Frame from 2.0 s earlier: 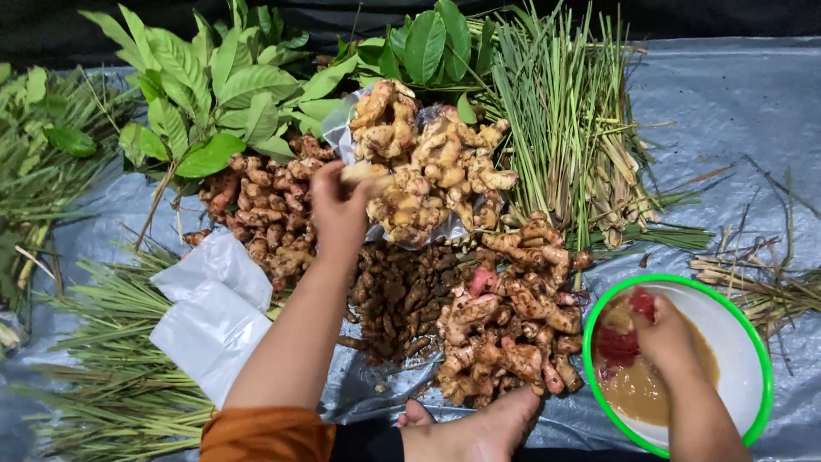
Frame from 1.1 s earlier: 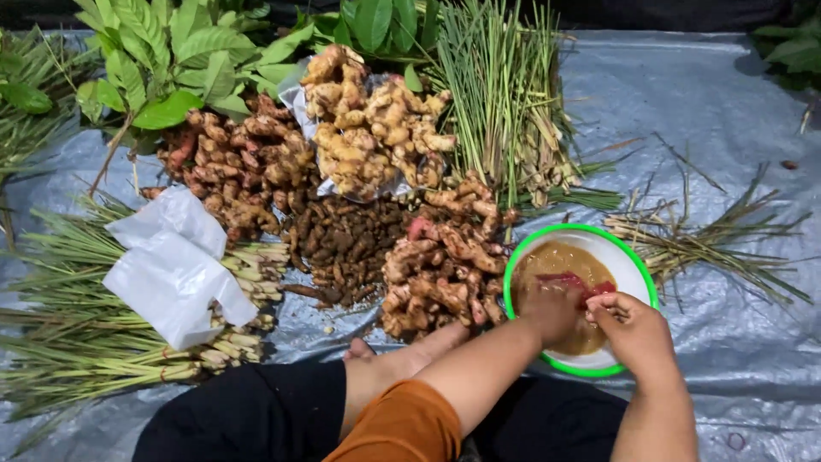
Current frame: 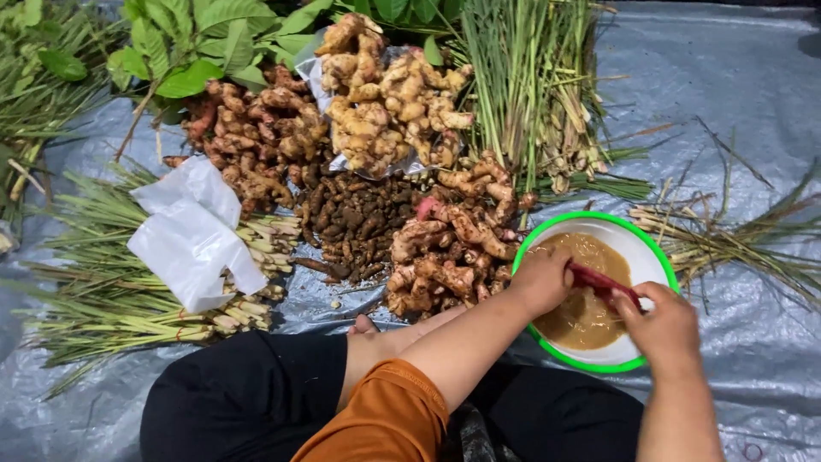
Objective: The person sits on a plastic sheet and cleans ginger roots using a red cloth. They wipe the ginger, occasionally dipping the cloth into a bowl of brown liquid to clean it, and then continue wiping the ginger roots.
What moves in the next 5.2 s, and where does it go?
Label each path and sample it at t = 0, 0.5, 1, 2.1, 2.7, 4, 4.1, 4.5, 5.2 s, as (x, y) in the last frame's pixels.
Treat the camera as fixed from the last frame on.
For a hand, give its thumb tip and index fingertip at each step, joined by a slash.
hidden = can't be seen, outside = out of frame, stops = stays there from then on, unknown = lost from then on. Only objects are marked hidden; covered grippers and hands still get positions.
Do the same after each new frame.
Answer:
red cloth: (597, 282) (584, 282) (572, 282) (588, 285) (589, 273) (584, 271) (587, 273) (603, 284) (575, 290)
left hand: (568, 271)/(568, 259) (545, 285)/(543, 288) (547, 268)/(551, 254) (568, 247)/(567, 243) (587, 268)/(581, 254) (560, 295)/(562, 255) (576, 272)/(581, 239) (584, 261)/(596, 266) (558, 267)/(553, 251)
right hand: (620, 301)/(633, 297) (566, 268)/(562, 287) (585, 286)/(585, 276) (608, 282)/(607, 284) (597, 268)/(603, 266) (569, 276)/(578, 270) (577, 270)/(580, 264) (612, 259)/(628, 270) (573, 286)/(585, 290)

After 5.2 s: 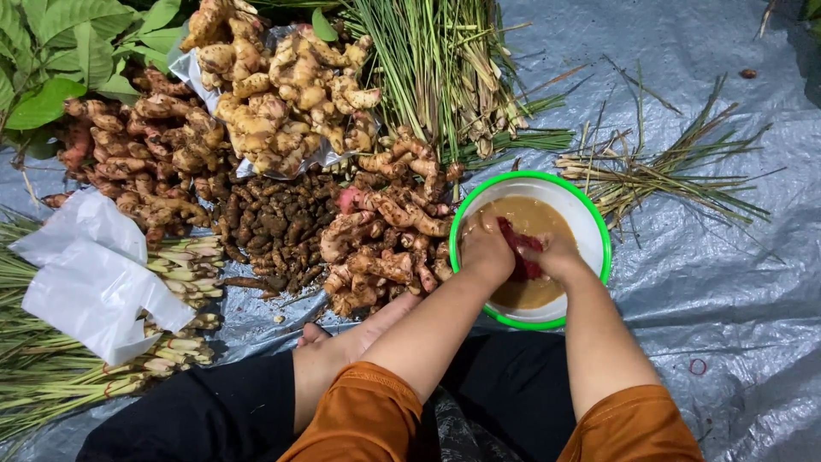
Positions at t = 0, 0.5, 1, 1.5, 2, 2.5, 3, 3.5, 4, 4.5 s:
red cloth: (520, 252) (528, 251) (554, 224) (525, 252) (536, 235) (546, 228) (522, 254) (537, 238) (529, 243) (522, 246)
left hand: (498, 233)/(492, 218) (516, 243)/(519, 203) (562, 215)/(569, 205) (505, 258)/(504, 256) (525, 260)/(517, 233) (547, 244)/(546, 225) (500, 237)/(523, 259) (555, 264)/(543, 259) (538, 273)/(531, 275) (529, 262)/(517, 259)
right hand: (518, 249)/(530, 249) (518, 243)/(517, 229) (541, 263)/(544, 257) (520, 260)/(523, 257) (537, 244)/(540, 237) (548, 259)/(540, 231) (536, 270)/(529, 250) (553, 232)/(551, 231) (530, 214)/(522, 216) (541, 208)/(530, 232)

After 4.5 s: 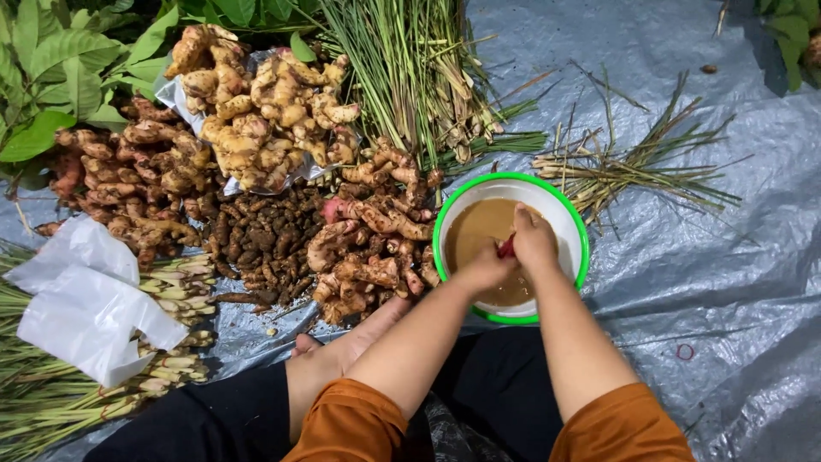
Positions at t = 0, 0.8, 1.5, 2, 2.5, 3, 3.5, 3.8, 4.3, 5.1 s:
red cloth: (507, 246) (505, 236) (516, 255) (498, 232) (503, 233) (504, 231) (505, 229) (491, 231) hidden hidden
left hand: (514, 261)/(503, 259) (505, 215)/(512, 242) (527, 241)/(509, 237) (483, 199)/(486, 218) (497, 209)/(500, 227) (525, 220)/(502, 234) (516, 229)/(494, 233) (498, 187)/(494, 226) (526, 224)/(503, 236) (544, 250)/(519, 245)
right hand: (521, 207)/(513, 232) (511, 228)/(524, 233) (518, 229)/(505, 246) (493, 249)/(507, 225) (499, 233)/(508, 220) (520, 220)/(511, 250) (521, 227)/(509, 241) (489, 227)/(510, 220) (524, 227)/(497, 252) (551, 246)/(508, 276)

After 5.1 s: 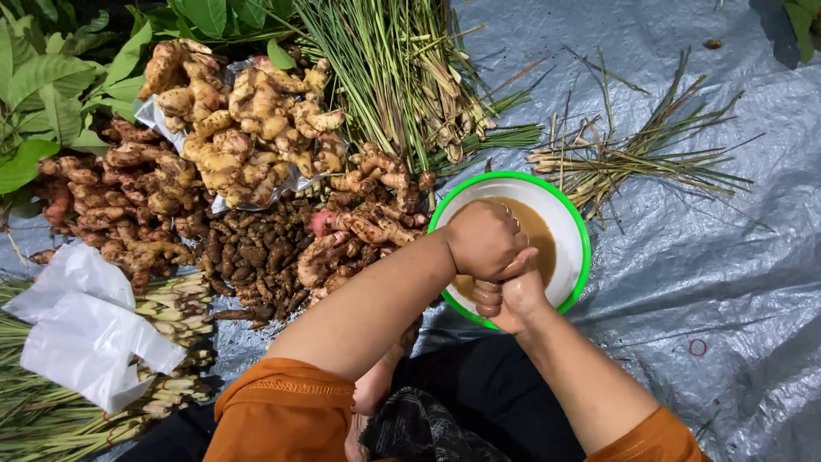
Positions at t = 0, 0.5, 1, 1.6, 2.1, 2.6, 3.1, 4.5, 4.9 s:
red cloth: hidden (477, 231) (377, 300) (318, 336) (212, 380) (280, 294) (268, 306) (230, 317) (288, 278)
left hand: (534, 252)/(509, 248) (465, 212)/(463, 226) (376, 302)/(379, 280) (323, 347)/(311, 329) (289, 297)/(280, 288) (293, 319)/(284, 286) (194, 288)/(210, 304) (164, 307)/(144, 290) (247, 290)/(228, 288)
right hand: (543, 246)/(502, 277) (503, 249)/(502, 230) (519, 219)/(501, 199) (335, 340)/(343, 329) (240, 379)/(212, 370) (280, 306)/(287, 294) (254, 284)/(271, 276) (272, 293)/(271, 285) (297, 241)/(300, 224)

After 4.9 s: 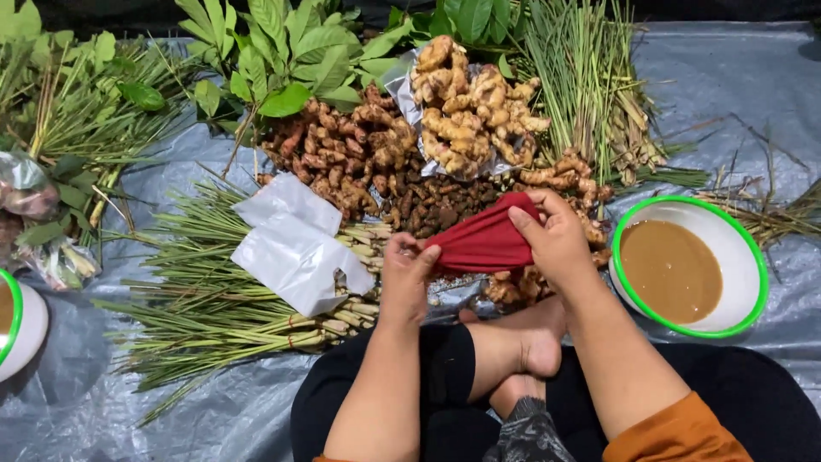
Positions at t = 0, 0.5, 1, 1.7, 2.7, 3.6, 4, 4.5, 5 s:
red cloth: (481, 241) (447, 242) (433, 260) (446, 258) (475, 260) (490, 241) (501, 246) stops
long knobby ginger root: hidden hidden hidden hidden (350, 186) (465, 270) (470, 274) (470, 272) (478, 271)
left hand: (435, 246)/(412, 243) (403, 245)/(386, 232) (396, 236)/(380, 227) (391, 243)/(390, 246) (343, 197)/(334, 201) (460, 260)/(459, 271) (461, 264)/(457, 271) (460, 261)/(455, 267) (464, 267)/(457, 271)
right hand: (510, 209)/(514, 196) (492, 218)/(500, 194) (486, 227)/(464, 236) (453, 285)/(444, 272) (474, 296)/(483, 276) (491, 227)/(488, 240) (500, 245)/(501, 263) (482, 252)/(484, 246) (492, 256)/(492, 250)

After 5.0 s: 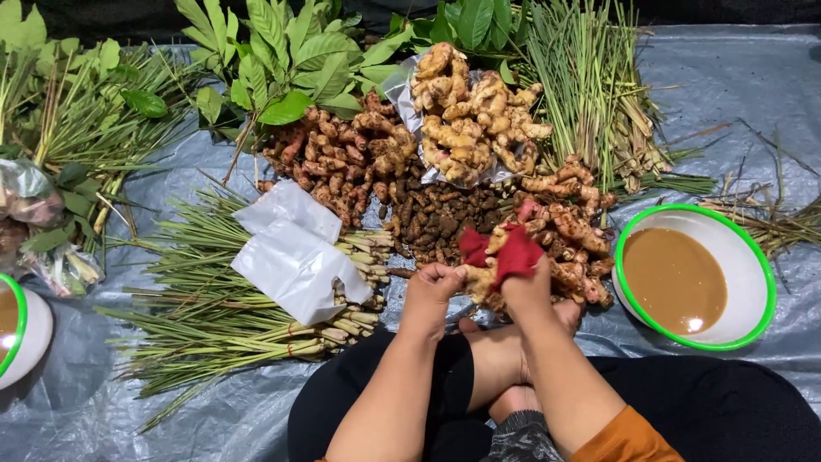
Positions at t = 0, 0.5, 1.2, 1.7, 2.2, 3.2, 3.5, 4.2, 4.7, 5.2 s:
red cloth: (505, 253) (477, 256) (466, 269) (466, 269) (473, 263) (499, 257) (518, 245) (561, 287) (559, 267) (557, 243)
long knobby ginger root: (480, 275) (479, 231) (466, 253) (456, 269) (458, 271) (466, 274) (487, 278) (461, 258) (463, 287) (473, 250)
left hand: (466, 270)/(459, 275) (467, 279)/(462, 271) (451, 265)/(451, 258) (431, 255)/(438, 259) (402, 259)/(383, 237) (470, 289)/(461, 286) (492, 306)/(478, 294) (456, 280)/(442, 271) (478, 303)/(469, 294) (460, 272)/(457, 278)
right hand: (494, 260)/(494, 255) (483, 260)/(480, 261) (466, 288)/(473, 288) (462, 277)/(461, 278) (478, 266)/(474, 277) (499, 248)/(480, 271) (506, 243)/(499, 248) (535, 268)/(544, 254) (468, 271)/(467, 271) (597, 216)/(554, 190)

